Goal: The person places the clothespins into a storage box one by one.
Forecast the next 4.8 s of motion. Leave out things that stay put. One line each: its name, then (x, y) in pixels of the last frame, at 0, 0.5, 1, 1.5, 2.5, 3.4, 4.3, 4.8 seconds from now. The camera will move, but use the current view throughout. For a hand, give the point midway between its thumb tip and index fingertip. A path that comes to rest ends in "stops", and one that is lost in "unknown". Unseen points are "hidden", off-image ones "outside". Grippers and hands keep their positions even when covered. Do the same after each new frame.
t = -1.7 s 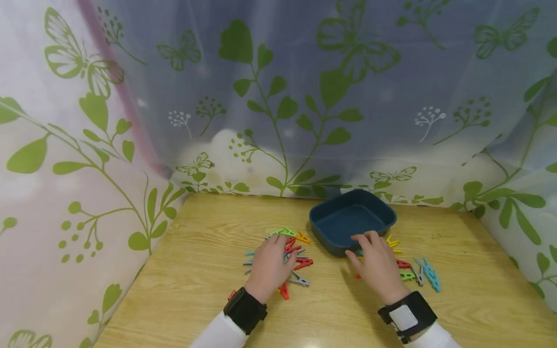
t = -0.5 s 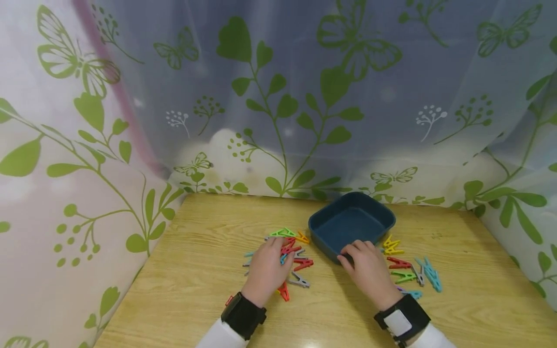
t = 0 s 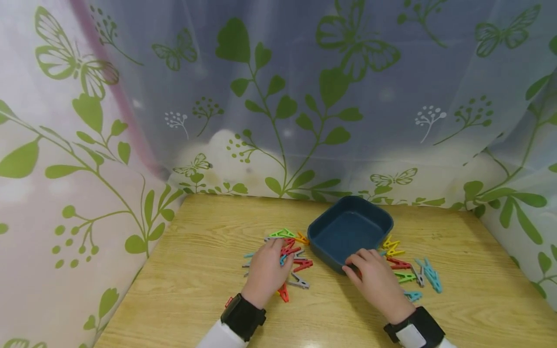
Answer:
dark blue storage box: (350, 234) (349, 239) (349, 243) (348, 243) (343, 248) (337, 253) stops
left hand: (290, 244) (295, 244) (305, 234) (307, 239) (307, 252) (305, 268) (304, 267) (304, 251)
right hand: (341, 264) (343, 271) (345, 275) (346, 276) (352, 283) (356, 289) (354, 269) (360, 243)

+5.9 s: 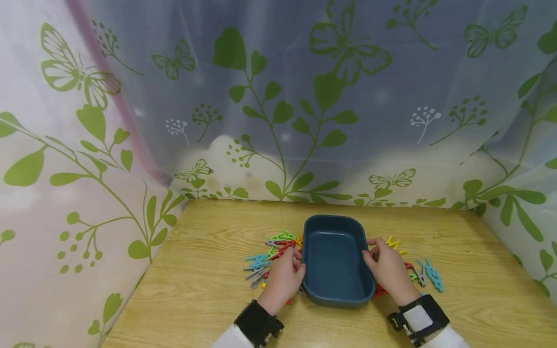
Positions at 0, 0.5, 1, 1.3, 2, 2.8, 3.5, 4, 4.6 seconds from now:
dark blue storage box: (338, 261) (336, 267) (336, 272) (335, 274) stops
left hand: (302, 257) (301, 264) (299, 270) (299, 272) (299, 275) (298, 276) (301, 259) (301, 253) (300, 254)
right hand: (361, 244) (361, 248) (360, 254) (359, 256) (359, 257) (359, 256) (358, 256) (358, 256) (362, 254)

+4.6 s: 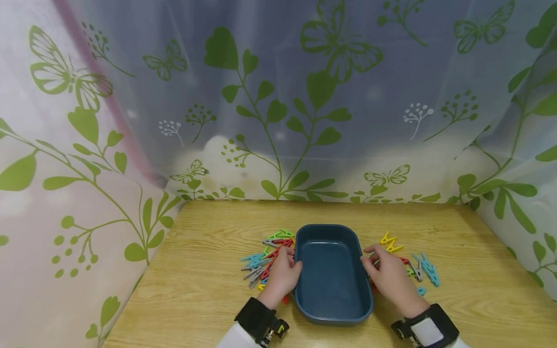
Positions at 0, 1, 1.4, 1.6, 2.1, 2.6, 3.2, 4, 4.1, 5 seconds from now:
light blue clothespin: hidden (375, 264) (375, 265) (375, 264) (368, 244) (335, 283) (332, 299) (334, 307) stops
right hand: (359, 251) (378, 259) (378, 262) (377, 261) (372, 247) (341, 280) (337, 293) (355, 263) (364, 258) (372, 270)

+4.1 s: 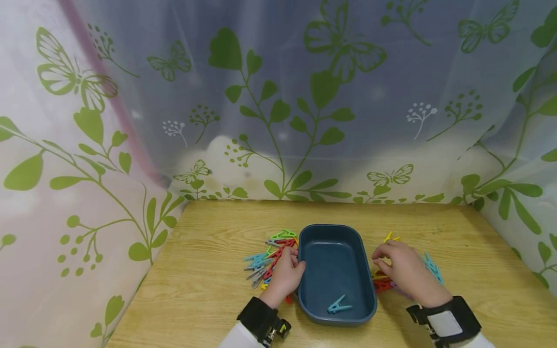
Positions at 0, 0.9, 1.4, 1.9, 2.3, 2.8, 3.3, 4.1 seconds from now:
yellow clothespin: (379, 276) (377, 275) (381, 255) (355, 259) (336, 293) (336, 301) stops
right hand: (368, 258) (375, 270) (382, 255) (360, 260) (341, 290) (341, 296) (341, 290) (374, 263)

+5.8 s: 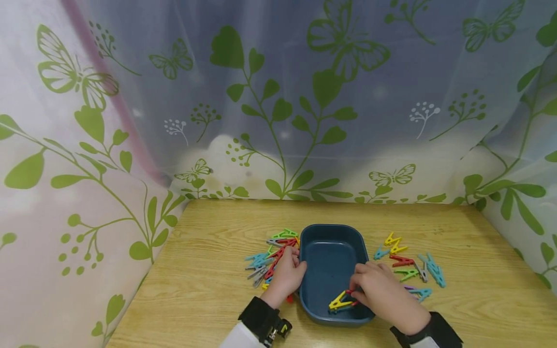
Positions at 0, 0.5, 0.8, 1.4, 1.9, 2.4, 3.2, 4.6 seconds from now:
red clothespin: (383, 286) (383, 286) (383, 286) (383, 286) (379, 286) (384, 262) (356, 290) (356, 299)
right hand: (347, 291) (346, 293) (350, 275) (372, 268) (369, 275) (376, 255) (348, 287) (377, 252)

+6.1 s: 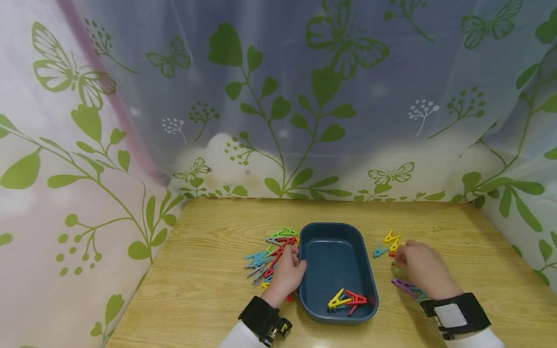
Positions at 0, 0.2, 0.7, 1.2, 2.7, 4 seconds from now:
green clothespin: (401, 268) (391, 259) (360, 280) (350, 305) (356, 311) (356, 311)
purple clothespin: (403, 286) (403, 286) (403, 286) (403, 286) hidden (400, 275)
right hand: (389, 259) (382, 256) (353, 273) (341, 291) (377, 270) (399, 268)

